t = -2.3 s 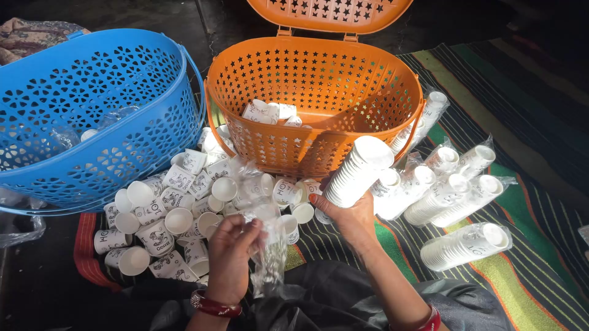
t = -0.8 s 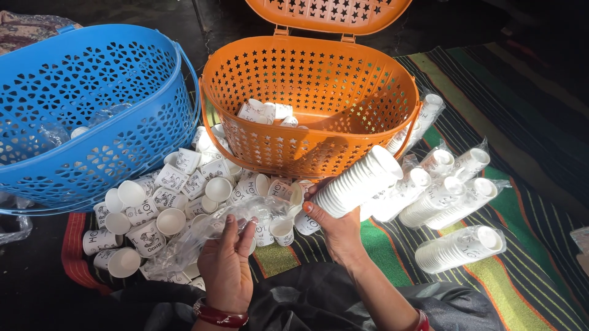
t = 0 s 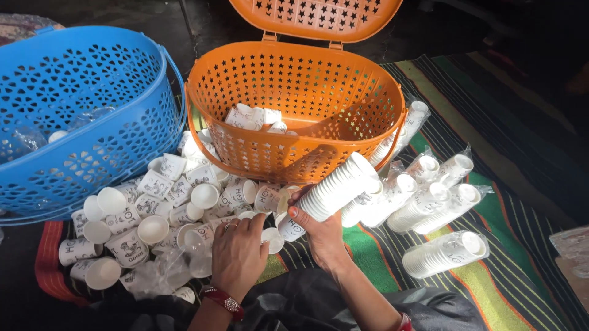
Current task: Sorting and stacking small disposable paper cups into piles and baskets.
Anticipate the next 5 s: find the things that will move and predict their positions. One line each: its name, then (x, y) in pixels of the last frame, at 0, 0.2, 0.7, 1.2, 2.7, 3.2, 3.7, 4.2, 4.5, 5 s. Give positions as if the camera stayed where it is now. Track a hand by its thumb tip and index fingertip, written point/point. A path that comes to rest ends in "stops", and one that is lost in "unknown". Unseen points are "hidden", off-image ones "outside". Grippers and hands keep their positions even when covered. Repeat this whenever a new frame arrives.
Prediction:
tall stack of paper cups: (331, 195) (328, 194) (324, 196) (330, 195) (324, 198) (309, 200) (294, 203) (289, 218) (285, 215) (271, 205)
clear plastic sleeve: (184, 262) (186, 279) (194, 290) (194, 292) (277, 248) (270, 239) (264, 236) (264, 234) (183, 257) (185, 208)
left hand: (268, 246)/(260, 213) (272, 251)/(260, 219) (285, 243)/(271, 233) (277, 230)/(274, 230) (302, 271)/(275, 221) (281, 247)/(265, 215) (284, 243)/(265, 221) (277, 243)/(266, 208) (268, 234)/(262, 199) (320, 250)/(330, 221)
right hand: (291, 212)/(304, 192) (287, 214)/(299, 194) (284, 215)/(296, 196) (288, 215)/(299, 193) (288, 217)/(295, 198) (278, 227)/(284, 201) (267, 242)/(264, 204) (313, 193)/(315, 176) (312, 197)/(312, 181) (320, 199)/(294, 210)

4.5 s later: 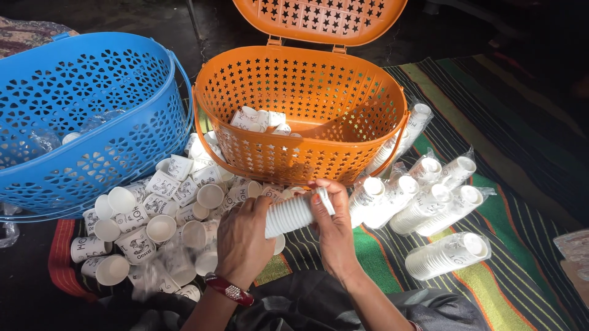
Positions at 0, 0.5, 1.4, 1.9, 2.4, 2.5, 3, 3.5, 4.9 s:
tall stack of paper cups: (290, 216) (276, 207) (270, 193) (257, 180) (222, 164) (222, 164) (287, 171) (273, 165) (278, 245)
clear plastic sleeve: (189, 257) (191, 209) (256, 174) (241, 162) (206, 153) (208, 152) (284, 165) (275, 155) (278, 234)
left hand: (273, 235)/(267, 200) (324, 252)/(334, 223) (312, 209)/(291, 194) (304, 207)/(295, 201) (282, 193)/(272, 183) (271, 189)/(269, 184) (319, 224)/(317, 217) (279, 219)/(274, 198) (282, 231)/(276, 207)
right hand: (317, 198)/(316, 183) (324, 200)/(299, 211) (330, 205)/(280, 204) (350, 213)/(304, 212) (328, 220)/(294, 212) (281, 251)/(277, 213) (291, 270)/(288, 233) (303, 239)/(299, 220) (279, 233)/(285, 220)

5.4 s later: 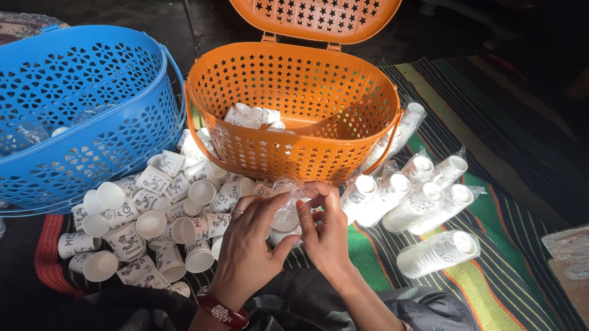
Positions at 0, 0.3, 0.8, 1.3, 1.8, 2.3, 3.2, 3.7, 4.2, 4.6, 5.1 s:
tall stack of paper cups: (285, 223) (285, 224) (285, 222) (286, 224) (265, 206) (328, 202) (458, 118) (420, 151) (407, 160) stops
clear plastic sleeve: (285, 213) (284, 217) (285, 222) (286, 224) (267, 206) (329, 203) (461, 116) (420, 151) (407, 160) stops
left hand: (295, 237)/(286, 191) (293, 243)/(283, 207) (290, 239)/(279, 217) (292, 242)/(282, 218) (261, 209)/(244, 194) (269, 203)/(279, 198) (332, 238)/(330, 244) stops
right hand: (301, 203)/(309, 187) (301, 204)/(293, 197) (293, 242)/(288, 224) (297, 247)/(287, 220) (303, 221)/(324, 180) (335, 212)/(361, 165) (458, 111)/(486, 72) (415, 133)/(429, 118) (409, 144)/(420, 133) (412, 152)/(420, 125) (415, 149)/(420, 128)

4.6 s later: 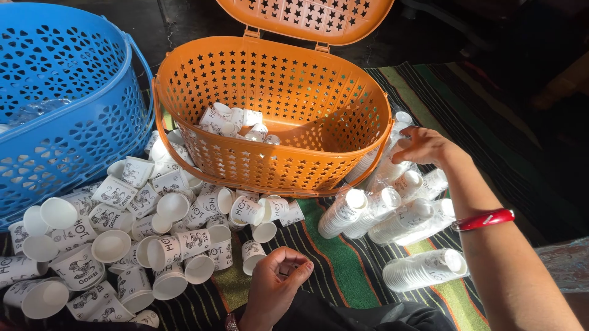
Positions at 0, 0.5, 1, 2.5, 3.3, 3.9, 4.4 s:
tall stack of paper cups: (387, 171) (387, 167) (388, 170) (396, 181) stops
clear plastic sleeve: (387, 171) (387, 167) (388, 170) (396, 181) stops
short stack of paper cups: hidden hidden hidden (267, 230) (226, 297) (242, 277) (244, 273)
printed paper cup: hidden hidden hidden (148, 267) (214, 296) hidden hidden
left hand: (309, 266)/(308, 265) (309, 265)/(308, 264) (310, 267)/(307, 265) (163, 280)/(138, 270) (213, 311)/(209, 302) (217, 291)/(209, 285) (202, 276)/(197, 270)
right hand: (395, 165)/(403, 136) (398, 162)/(403, 139) (395, 173)/(399, 139) (256, 259)/(266, 245) outside/(218, 269) (226, 298)/(240, 259) (228, 297)/(241, 261)

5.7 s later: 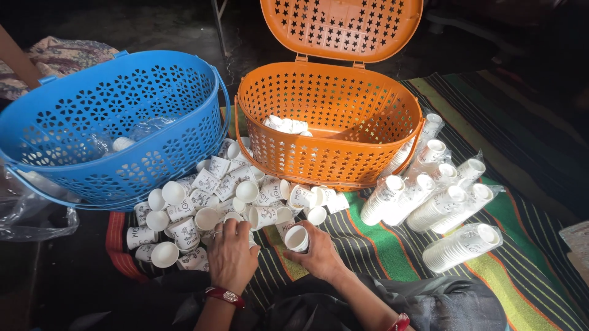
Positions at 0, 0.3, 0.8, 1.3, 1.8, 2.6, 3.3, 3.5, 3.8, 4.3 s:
short stack of paper cups: (297, 239) (296, 241) (299, 243) (297, 243) (293, 232) (281, 239) (281, 231) stops
printed paper cup: (241, 235) (248, 244) (250, 240) (227, 239) (239, 221) (260, 236) hidden hidden hidden hidden
printed paper cup: hidden hidden hidden hidden hidden hidden (231, 222) (233, 219) (245, 222) (268, 229)
left hand: (257, 242)/(246, 225) (241, 239)/(242, 237) (242, 235)/(243, 232) (219, 243)/(226, 214) (233, 227)/(224, 211) (267, 238)/(257, 216) (255, 246)/(249, 226) (250, 245)/(248, 234) (238, 229)/(235, 223) (262, 240)/(261, 229)
right hand: (285, 254)/(295, 229) (284, 257)/(294, 229) (284, 260)/(296, 232) (281, 259)/(291, 234) (283, 247)/(296, 220) (270, 259)/(273, 219) (270, 250)/(280, 213) (270, 250)/(280, 213) (271, 249)/(282, 212) (269, 251)/(276, 215)

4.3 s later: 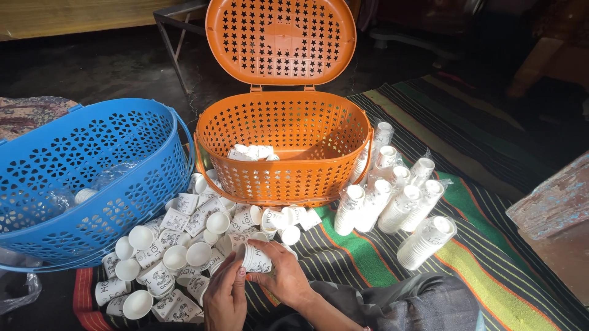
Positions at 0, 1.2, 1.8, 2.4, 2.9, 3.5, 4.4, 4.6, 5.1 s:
short stack of paper cups: (255, 259) (257, 259) (253, 256) (256, 251) (258, 250) (263, 245) (261, 246) (257, 248) (256, 248)
printed paper cup: hidden hidden hidden hidden (220, 238) (213, 231) (228, 238) (233, 243) (231, 245)
left hand: (240, 269)/(238, 258) (235, 267)/(232, 248) (228, 246)/(209, 226) (226, 261)/(209, 252) (220, 256)/(216, 244) (216, 243)/(210, 240) (223, 245)/(222, 248) (229, 250)/(225, 251) (232, 250)/(224, 243)
right hand: (247, 280)/(249, 242) (249, 280)/(252, 241) (248, 274)/(253, 240) (252, 269)/(256, 237) (253, 266)/(257, 236) (257, 261)/(263, 233) (256, 263)/(259, 233) stops

